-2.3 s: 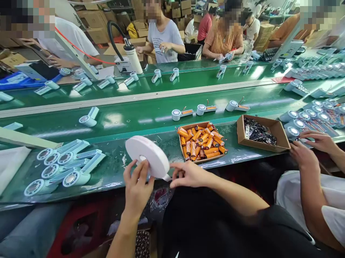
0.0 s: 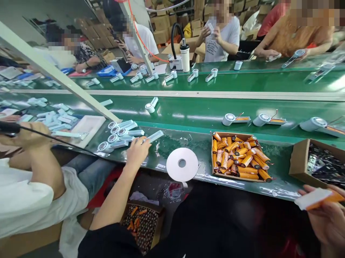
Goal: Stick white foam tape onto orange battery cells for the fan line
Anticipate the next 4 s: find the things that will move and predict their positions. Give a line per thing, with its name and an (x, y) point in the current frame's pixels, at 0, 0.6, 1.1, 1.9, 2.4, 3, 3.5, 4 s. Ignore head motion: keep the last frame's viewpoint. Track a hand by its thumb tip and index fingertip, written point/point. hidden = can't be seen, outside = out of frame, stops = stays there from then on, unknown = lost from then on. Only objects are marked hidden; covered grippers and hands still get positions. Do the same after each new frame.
white foam tape roll: (182, 164) (182, 164) (182, 164) (182, 164) (176, 159) (192, 149) (192, 159) (194, 159)
orange battery cell: (319, 199) (218, 112) hidden hidden (260, 138) stops
orange battery cell: hidden hidden hidden hidden hidden hidden (234, 162) (242, 161)
light blue fan housing: (149, 140) (210, 116) (210, 117) (215, 117) (247, 133) stops
left hand: (149, 143)/(152, 140) (208, 114)/(207, 116) (212, 113)/(211, 114) (171, 158)/(175, 145) (178, 171)/(177, 162) (190, 166)/(193, 153) (183, 172)/(197, 163) (198, 177)/(206, 166)
right hand: (316, 190)/(327, 181) (213, 117)/(213, 112) (210, 125)/(211, 122) (218, 125)/(217, 123) (202, 179)/(199, 167) (216, 134)/(214, 130) (224, 166)/(222, 151) (239, 160)/(238, 148)

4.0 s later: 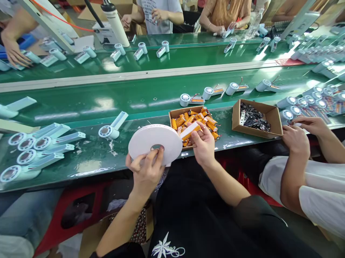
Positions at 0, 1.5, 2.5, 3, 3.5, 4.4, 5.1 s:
white foam tape roll: (155, 145) (144, 147) (135, 150) (124, 141) (124, 146) (152, 144) (155, 146)
orange battery cell: (191, 131) (155, 96) (180, 94) stops
light blue fan housing: (112, 127) (153, 102) (170, 93) stops
left hand: (162, 161)/(165, 148) (152, 98)/(153, 98) (133, 167)/(140, 154) (134, 154)/(126, 142) (136, 161)/(125, 150) (153, 158)/(152, 146) (149, 161)/(159, 149)
right hand: (190, 132)/(190, 121) (156, 100)/(155, 97) (199, 148)/(193, 148) (158, 180)/(158, 174) (175, 132)/(171, 133) (177, 123)/(173, 127) (176, 139)/(173, 131)

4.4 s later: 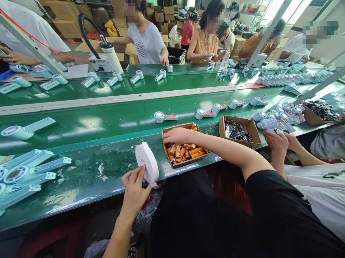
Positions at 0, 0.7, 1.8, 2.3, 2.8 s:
orange battery cell: hidden (175, 151) hidden (220, 120) (156, 116)
light blue fan housing: (13, 199) (13, 199) outside (126, 130) (146, 119)
left hand: (148, 178)/(147, 164) (144, 181)/(155, 167) (9, 206)/(1, 204) (132, 137)/(133, 135) (148, 118)/(149, 120)
right hand: (171, 140)/(168, 144) (172, 156)/(168, 148) unknown

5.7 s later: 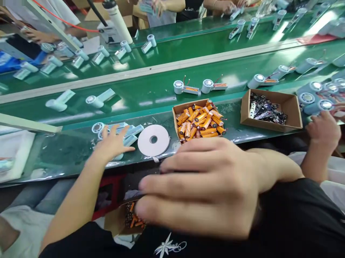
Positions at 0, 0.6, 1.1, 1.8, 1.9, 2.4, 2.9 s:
white foam tape roll: (154, 140) (152, 142) (139, 143) (154, 144) (155, 145) (159, 144) (161, 146)
orange battery cell: hidden hidden hidden (187, 126) (185, 134) (188, 138) (196, 131)
light blue fan housing: (119, 152) (112, 155) stops
left hand: (134, 150)/(129, 130) (154, 160)/(153, 147) (151, 160)/(140, 147) (156, 159)/(158, 146) (155, 160)/(160, 147) (154, 159)/(166, 149) (169, 159)/(169, 146)

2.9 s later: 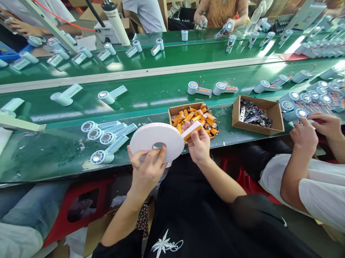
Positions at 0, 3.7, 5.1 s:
white foam tape roll: (157, 145) (178, 128) hidden
orange battery cell: (192, 130) hidden (216, 88)
left hand: (164, 158)/(166, 144) (182, 152)/(184, 136) unknown

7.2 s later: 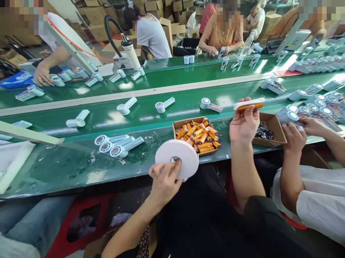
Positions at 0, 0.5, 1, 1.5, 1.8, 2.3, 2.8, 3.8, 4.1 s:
white foam tape roll: (177, 160) (182, 143) stops
orange battery cell: (249, 105) (245, 143) (182, 91) (181, 101) hidden hidden hidden hidden (178, 109)
light blue fan housing: (163, 105) (168, 105) (177, 112) (181, 112) (179, 111) (179, 108) (182, 108) (183, 106) (171, 108)
light blue fan housing: (126, 107) (126, 107) (126, 107) (126, 107) (126, 107) (141, 107) (143, 120) (147, 158) (151, 167)
light blue fan housing: (78, 120) (78, 120) (78, 120) (78, 120) (78, 120) (78, 120) (96, 131) (137, 158) (133, 155)
left hand: (180, 173)/(181, 159) (171, 106)/(170, 105) (171, 110)/(173, 110) (176, 108)/(176, 108) (176, 103)/(178, 103) (144, 105)/(137, 100) unknown
right hand: (237, 109)/(237, 106) (247, 145)/(253, 137) (184, 96)/(183, 91) (182, 106)/(181, 103) (180, 111)/(179, 110) (180, 109)/(182, 111) (184, 110)/(184, 111) (181, 107)/(181, 105) (146, 154)/(134, 157)

